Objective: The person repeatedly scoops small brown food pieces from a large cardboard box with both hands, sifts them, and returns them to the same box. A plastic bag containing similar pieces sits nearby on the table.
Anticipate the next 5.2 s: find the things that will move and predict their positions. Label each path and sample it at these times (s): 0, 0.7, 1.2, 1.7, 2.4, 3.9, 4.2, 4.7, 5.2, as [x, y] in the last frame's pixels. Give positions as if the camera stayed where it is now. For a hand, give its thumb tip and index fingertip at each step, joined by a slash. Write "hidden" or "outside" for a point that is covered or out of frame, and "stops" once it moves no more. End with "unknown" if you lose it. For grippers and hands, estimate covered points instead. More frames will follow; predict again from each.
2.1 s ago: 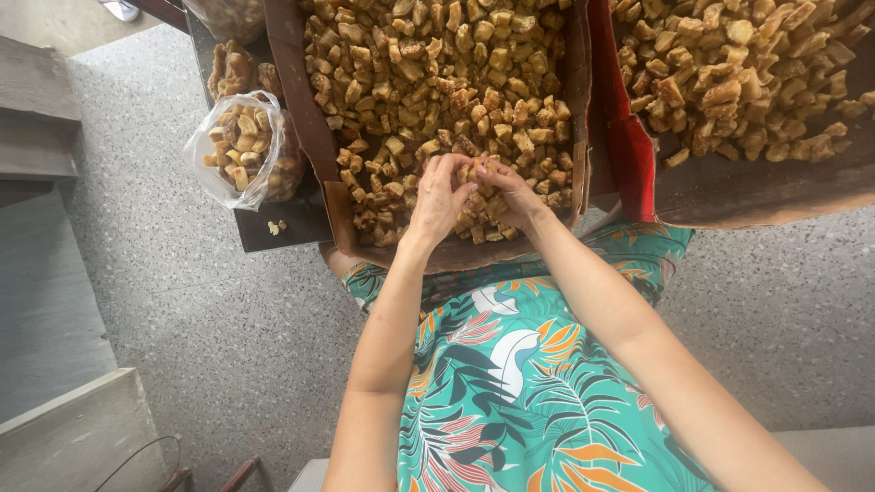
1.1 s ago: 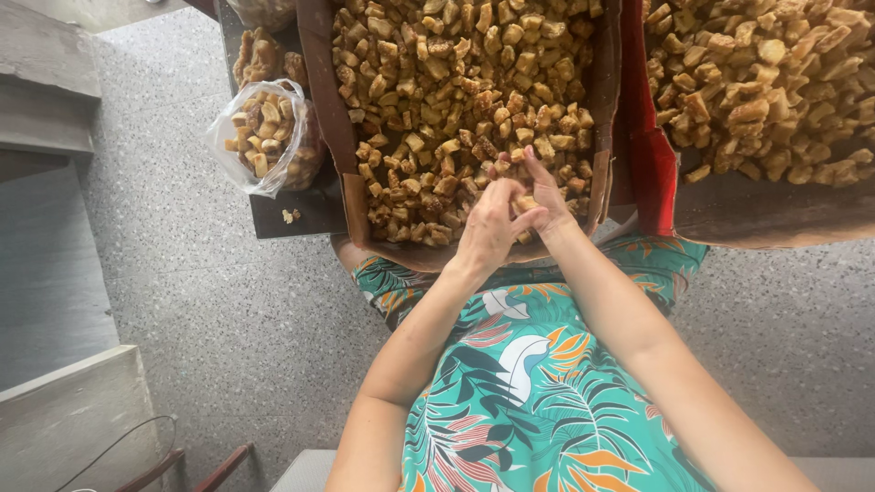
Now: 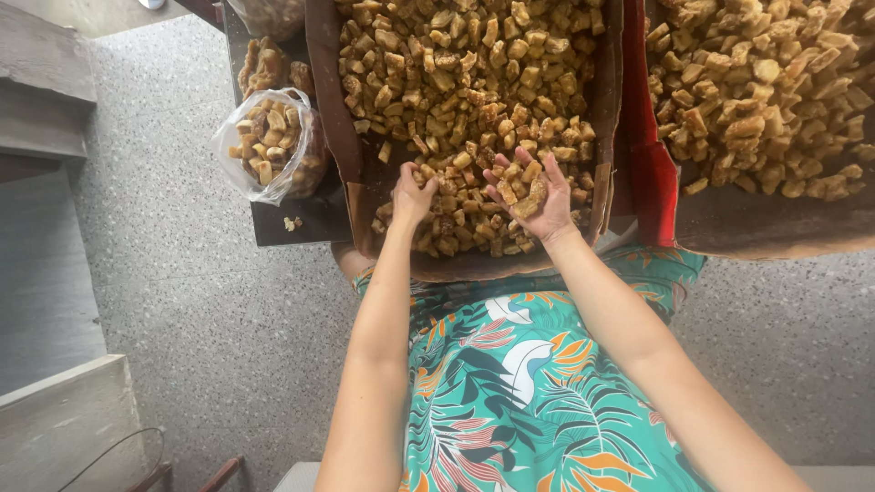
handful of brown fried food pieces: [522, 189] [507, 192] [504, 195] [493, 187] [494, 196] [514, 189] [517, 186] [540, 177] [812, 90]
left hand: [438, 176]/[415, 161] [504, 191]/[502, 157] [492, 182]/[494, 160] [489, 183]/[488, 160] [471, 169]/[472, 161] [447, 143]/[463, 136] [479, 141]/[502, 132] [444, 198]/[438, 181] [442, 254]/[407, 196]
right hand: [553, 154]/[520, 151] [516, 173]/[499, 163] [520, 167]/[496, 170] [500, 180]/[493, 175] [513, 175]/[485, 182] [541, 154]/[508, 148] [541, 152]/[502, 149] [570, 143]/[543, 144] outside

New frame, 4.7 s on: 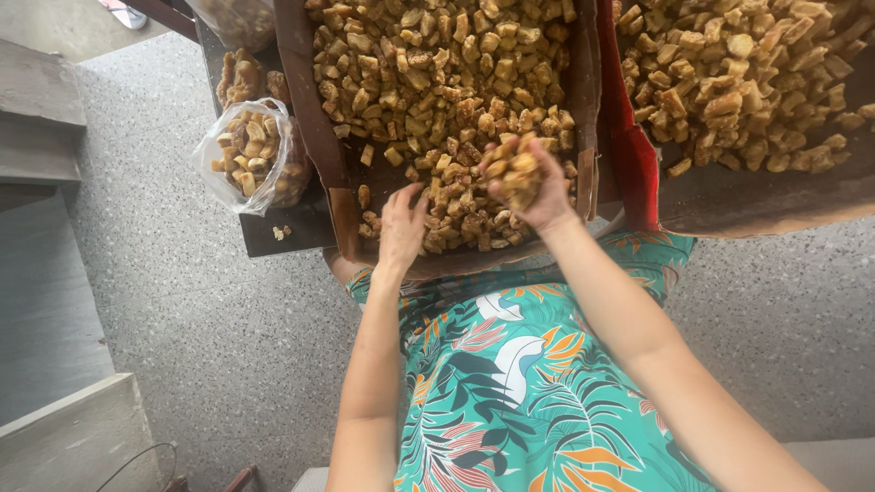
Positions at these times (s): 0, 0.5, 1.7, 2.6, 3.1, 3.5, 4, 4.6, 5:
handful of brown fried food pieces: [514, 171] [783, 58] hidden hidden hidden hidden hidden hidden hidden
handful of brown fried food pieces: hidden hidden [479, 180] [504, 185] [500, 180] [504, 170] stops
left hand: [423, 200]/[415, 184] [429, 254]/[389, 200] [489, 204]/[477, 151] [494, 161]/[486, 127] [475, 181]/[478, 161] [472, 176]/[474, 153] [510, 202]/[507, 173] [486, 194]/[494, 181] [476, 180]/[484, 169]
right hand: [540, 135]/[514, 137] outside [496, 160]/[479, 156] [531, 143]/[487, 144] [515, 152]/[488, 145] [529, 147]/[498, 140] [534, 141]/[503, 131] [550, 136]/[517, 135] [547, 137]/[508, 136]

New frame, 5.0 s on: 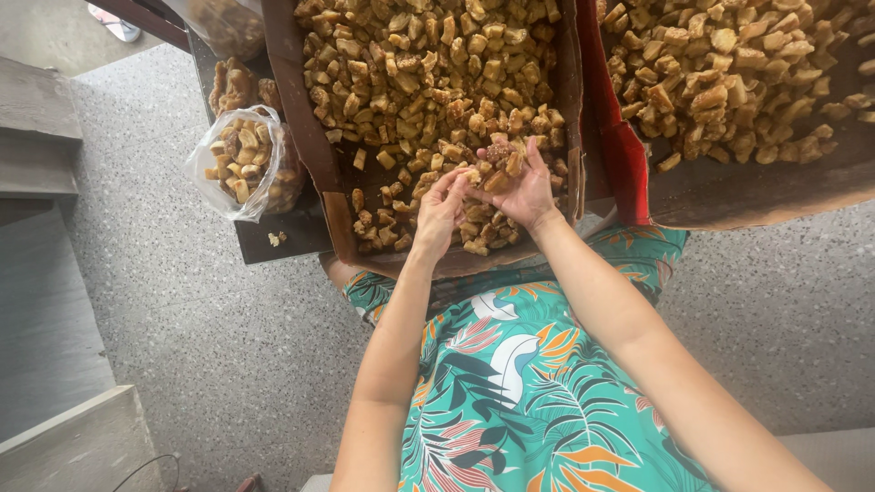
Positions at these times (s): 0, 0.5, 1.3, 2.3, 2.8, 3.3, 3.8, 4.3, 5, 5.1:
handful of brown fried food pieces: [502, 167] [519, 166] [507, 169] [526, 163] [519, 166] [492, 171] [491, 176] [489, 181] [504, 177] [502, 175]
left hand: [469, 181]/[477, 171] [434, 150]/[424, 133] [462, 204]/[467, 187] [513, 234]/[499, 183] [434, 226]/[427, 205] [431, 170]/[439, 152] [450, 162]/[448, 141] [466, 185]/[476, 144] [479, 192]/[498, 143] [471, 189]/[493, 134]
right hand: [538, 138]/[500, 138] [547, 133]/[514, 134] [540, 138]/[502, 131] [551, 133]/[521, 127] [539, 134]/[520, 126] [535, 136]/[491, 133] [531, 137]/[488, 139] [512, 149]/[475, 152] [525, 141]/[486, 143] [526, 141]/[488, 144]

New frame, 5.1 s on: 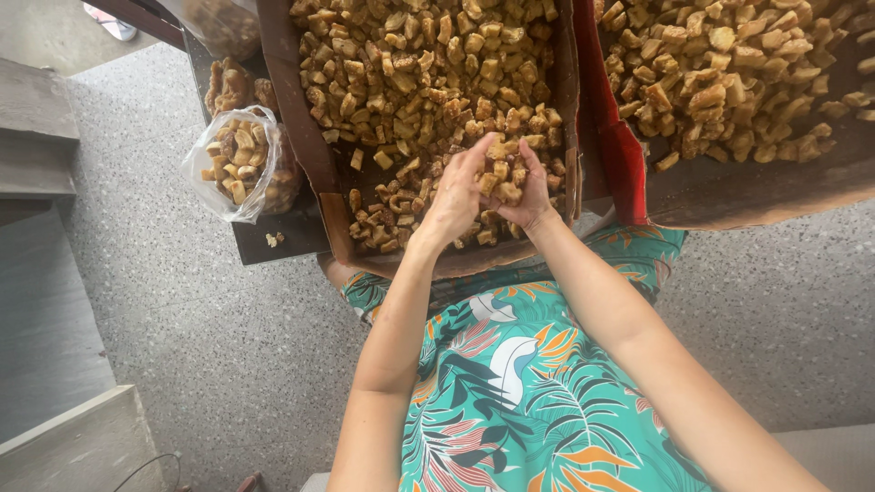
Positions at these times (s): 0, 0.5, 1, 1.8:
handful of brown fried food pieces: [502, 172] [497, 172] [501, 166] [712, 15]
left hand: [470, 186]/[492, 131] [472, 168]/[468, 151] [465, 239]/[443, 196] [476, 237]/[460, 201]
right hand: [525, 138]/[487, 140] [527, 138]/[488, 139] [518, 143]/[491, 138] outside

